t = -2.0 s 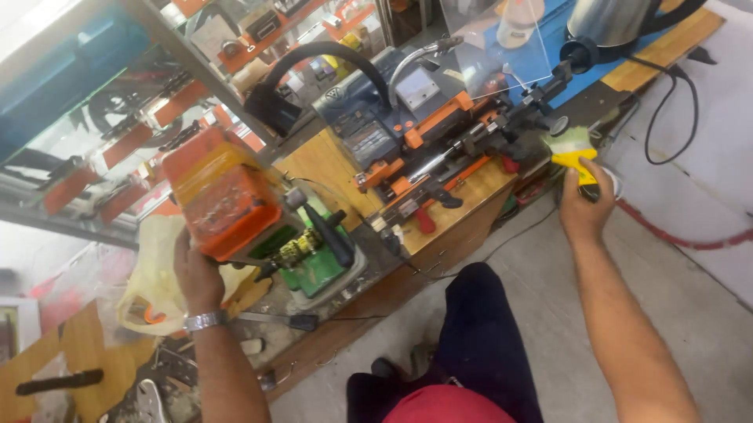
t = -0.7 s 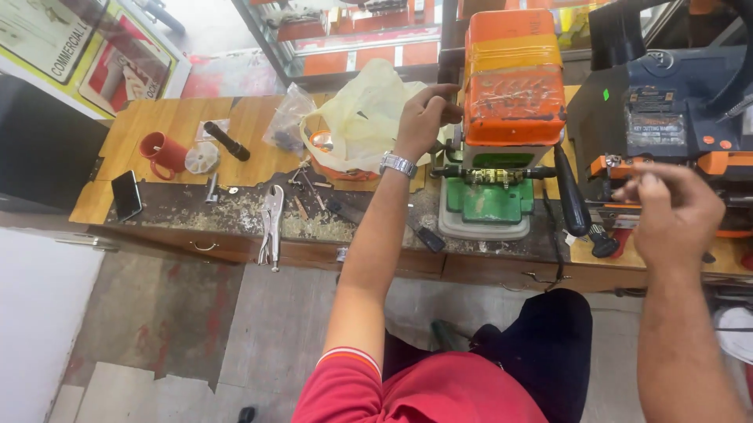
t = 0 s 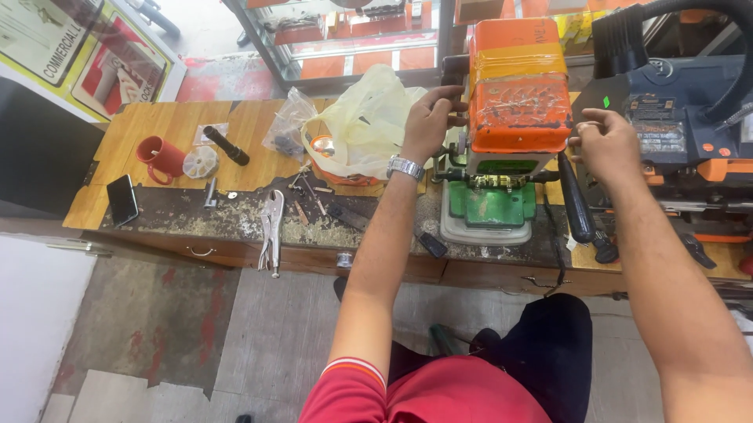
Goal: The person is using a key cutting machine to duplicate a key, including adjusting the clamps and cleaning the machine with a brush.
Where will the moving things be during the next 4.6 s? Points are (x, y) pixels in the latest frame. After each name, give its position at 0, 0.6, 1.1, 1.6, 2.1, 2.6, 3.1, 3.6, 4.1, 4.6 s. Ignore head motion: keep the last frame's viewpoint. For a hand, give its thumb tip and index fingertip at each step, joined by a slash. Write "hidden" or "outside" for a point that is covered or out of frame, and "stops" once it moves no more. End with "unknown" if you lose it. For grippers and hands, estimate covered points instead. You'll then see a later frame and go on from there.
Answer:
left hand: (446, 102)/(462, 91) (446, 108)/(460, 92) (417, 119)/(429, 100) (435, 121)/(444, 104) (441, 115)/(453, 89) (437, 109)/(451, 87) (438, 105)/(454, 86) (438, 113)/(455, 93) (436, 114)/(451, 94) (433, 108)/(448, 97)
right hand: (586, 127)/(581, 115) (568, 122)/(567, 111) (536, 127)/(522, 116) (513, 126)/(507, 125) (487, 118)/(489, 119) (515, 143)/(516, 139) (542, 183)/(541, 173) (513, 123)/(513, 110) (530, 119)/(529, 102) (614, 178)/(613, 156)

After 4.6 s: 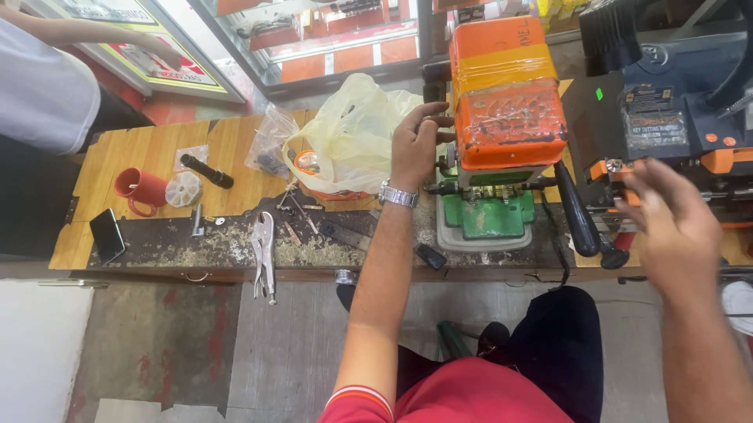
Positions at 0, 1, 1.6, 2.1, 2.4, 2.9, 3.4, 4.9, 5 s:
right hand: (650, 191)/(645, 165) (564, 370)/(575, 347) stops

